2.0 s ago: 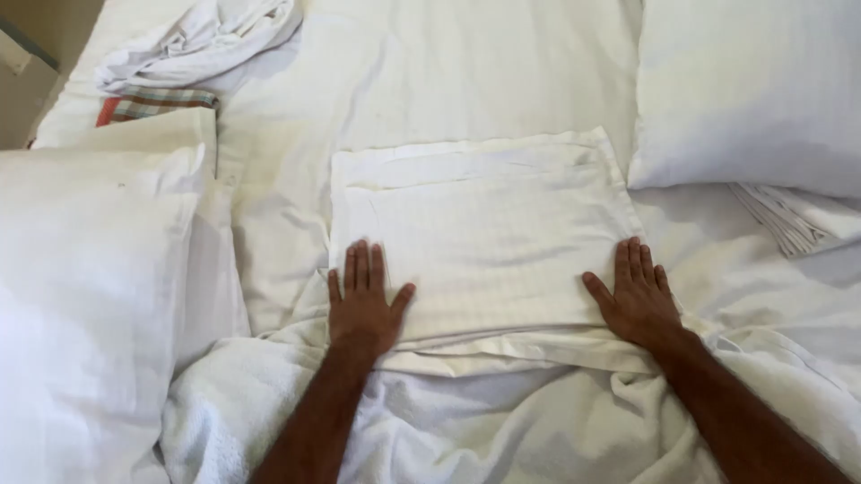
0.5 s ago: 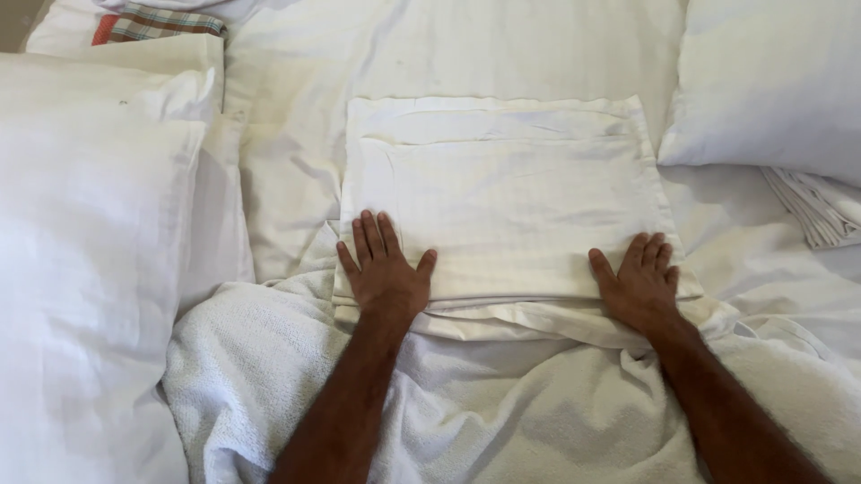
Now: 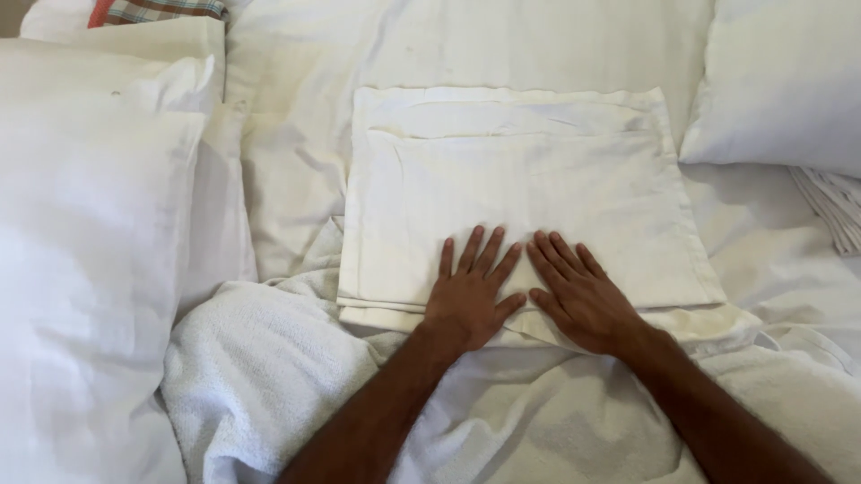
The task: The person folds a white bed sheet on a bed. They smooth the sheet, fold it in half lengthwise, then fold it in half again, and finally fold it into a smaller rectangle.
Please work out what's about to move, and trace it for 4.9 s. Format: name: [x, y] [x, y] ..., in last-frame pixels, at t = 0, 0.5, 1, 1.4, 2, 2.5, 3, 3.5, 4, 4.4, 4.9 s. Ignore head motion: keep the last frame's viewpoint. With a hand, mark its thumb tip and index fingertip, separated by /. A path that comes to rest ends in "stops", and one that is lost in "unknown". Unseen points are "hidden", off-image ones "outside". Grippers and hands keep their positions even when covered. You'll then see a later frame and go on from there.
left hand: [526, 297]/[516, 241] [505, 287]/[476, 239] [500, 274]/[489, 225] [466, 253]/[432, 211] [489, 262]/[474, 214] [471, 238]/[442, 196] [431, 212]/[385, 178] [432, 226]/[388, 184] [383, 223]/[339, 207] [372, 218]/[334, 203] [413, 228]/[369, 195]
right hand: [535, 295]/[535, 244] [548, 280]/[568, 243] [524, 282]/[540, 232] [542, 268]/[567, 229] [530, 261]/[541, 215] [546, 243]/[570, 201] [556, 228]/[579, 191] [545, 252]/[570, 207] [593, 246]/[627, 216] [635, 232]/[671, 213] [607, 240]/[640, 209]

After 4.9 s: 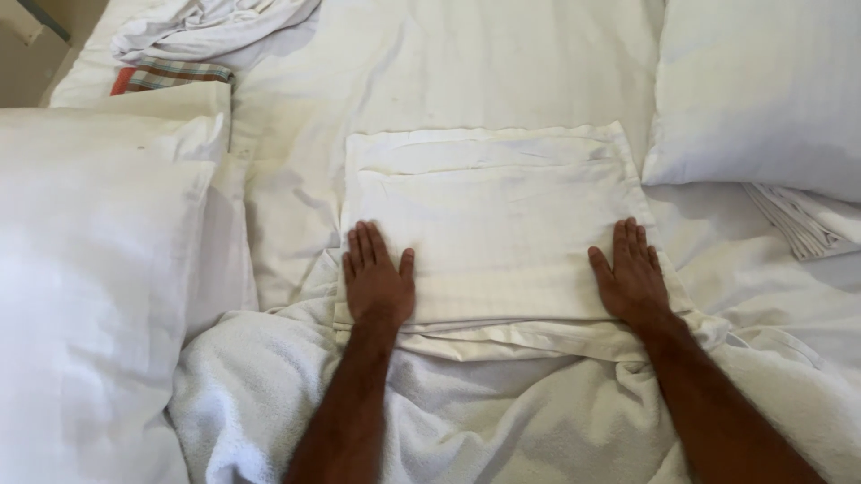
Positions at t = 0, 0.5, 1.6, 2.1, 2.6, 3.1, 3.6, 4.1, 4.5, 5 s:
left hand: [410, 250]/[369, 222] [416, 261]/[376, 219] [411, 218]/[375, 179] [419, 218]/[383, 186] [485, 246]/[476, 206] [456, 227]/[431, 188] [477, 242]/[467, 202] [434, 215]/[402, 181] [429, 213]/[393, 181] [412, 206]/[372, 176]
right hand: [593, 252]/[622, 222] [611, 247]/[648, 210] [555, 230]/[577, 190] [578, 221]/[602, 190] [525, 249]/[524, 208] [548, 233]/[567, 194] [504, 249]/[505, 208] [532, 227]/[548, 189] [539, 221]/[556, 182] [554, 210]/[575, 177]

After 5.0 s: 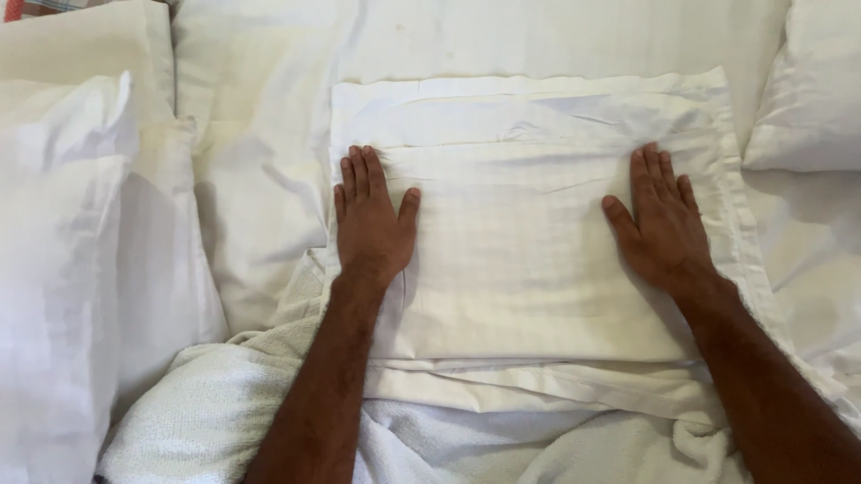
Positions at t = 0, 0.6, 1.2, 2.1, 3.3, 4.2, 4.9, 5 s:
left hand: [414, 190]/[361, 147] [400, 181]/[348, 148] [389, 177]/[337, 149] [418, 171]/[367, 129] [437, 145]/[410, 95] [402, 121]/[361, 80] [481, 137]/[459, 90] [471, 133]/[443, 85]
right hand: [607, 201]/[641, 151] [615, 195]/[655, 146] [659, 183]/[703, 145] [608, 189]/[640, 140] [541, 151]/[570, 102] [539, 126]/[569, 75] [582, 135]/[614, 83] [593, 134]/[627, 85]

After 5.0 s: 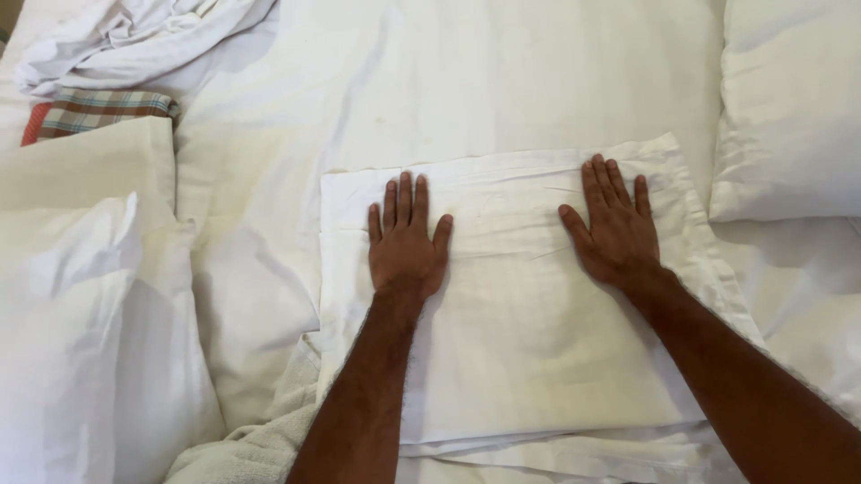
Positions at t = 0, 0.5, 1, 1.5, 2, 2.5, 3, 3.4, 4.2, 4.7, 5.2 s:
left hand: [449, 219]/[419, 177] [426, 208]/[377, 176] [427, 216]/[407, 170] [397, 224]/[366, 183] [380, 249]/[339, 206] [373, 302]/[332, 254] [386, 322]/[357, 278] [415, 349]/[380, 299] [465, 383]/[445, 322] [414, 360]/[361, 317] [492, 400]/[470, 335]
right hand: [564, 210]/[590, 163] [585, 207]/[622, 160] [610, 191]/[647, 146] [621, 209]/[672, 168] [632, 240]/[684, 197] [656, 286]/[701, 241] [643, 315]/[674, 261] [623, 339]/[643, 286] [603, 376]/[618, 314] [627, 358]/[661, 303] [596, 390]/[611, 325]

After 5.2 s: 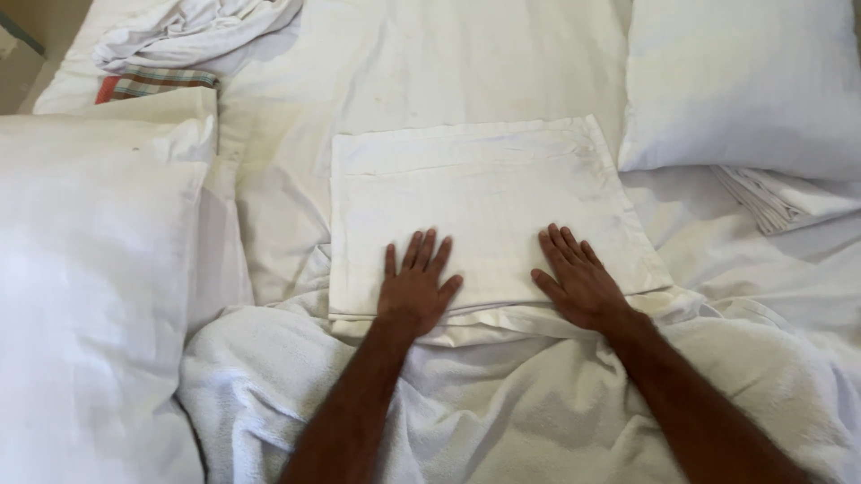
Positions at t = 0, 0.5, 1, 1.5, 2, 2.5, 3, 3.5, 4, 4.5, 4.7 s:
left hand: [460, 278]/[445, 237] [405, 265]/[368, 234] [442, 273]/[418, 236] [416, 271]/[379, 241] [394, 258]/[343, 229] [451, 274]/[437, 240] [431, 261]/[415, 223] [437, 247]/[419, 212] [462, 221]/[447, 184] [442, 202]/[426, 167] [431, 199]/[410, 166]
right hand: [535, 274]/[546, 233] [559, 259]/[583, 227] [536, 272]/[555, 233] [550, 268]/[569, 234] [582, 258]/[618, 236] [527, 268]/[536, 233] [522, 260]/[549, 221] [511, 251]/[523, 212] [498, 226]/[514, 188] [499, 209]/[513, 171] [515, 204]/[532, 170]

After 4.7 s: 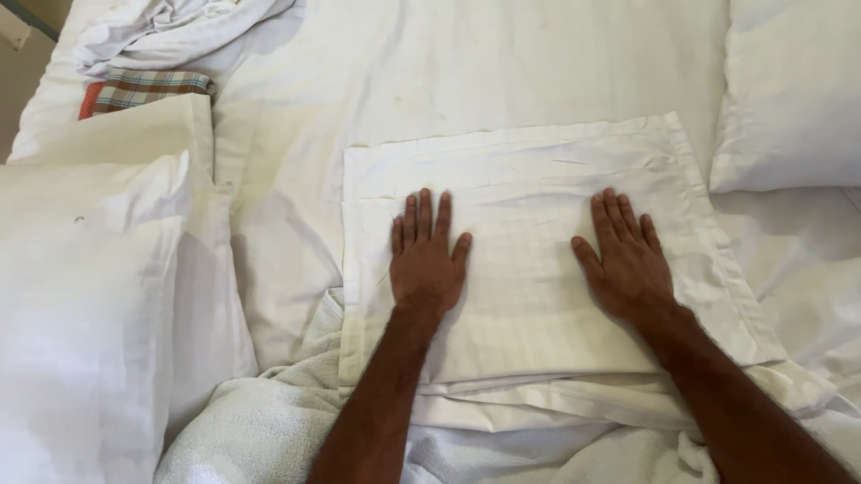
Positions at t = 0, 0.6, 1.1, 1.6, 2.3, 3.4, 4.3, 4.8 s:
white folded sheet: [535, 266] [535, 266] [535, 266] [535, 266] [535, 266] [517, 281] [543, 297] [534, 287]
left hand: [468, 235]/[442, 193] [467, 212]/[452, 173] [418, 209]/[396, 171] [510, 191]/[503, 153] [430, 175]/[408, 139] [414, 326]/[353, 276] [343, 273]/[324, 247] [352, 362]/[345, 312]
right hand: [576, 242]/[598, 195] [540, 229]/[555, 176] [591, 215]/[612, 166] [529, 199]/[532, 154] [600, 167]/[626, 125] [667, 301]/[707, 256] [762, 251]/[760, 254] [754, 342]/[781, 326]

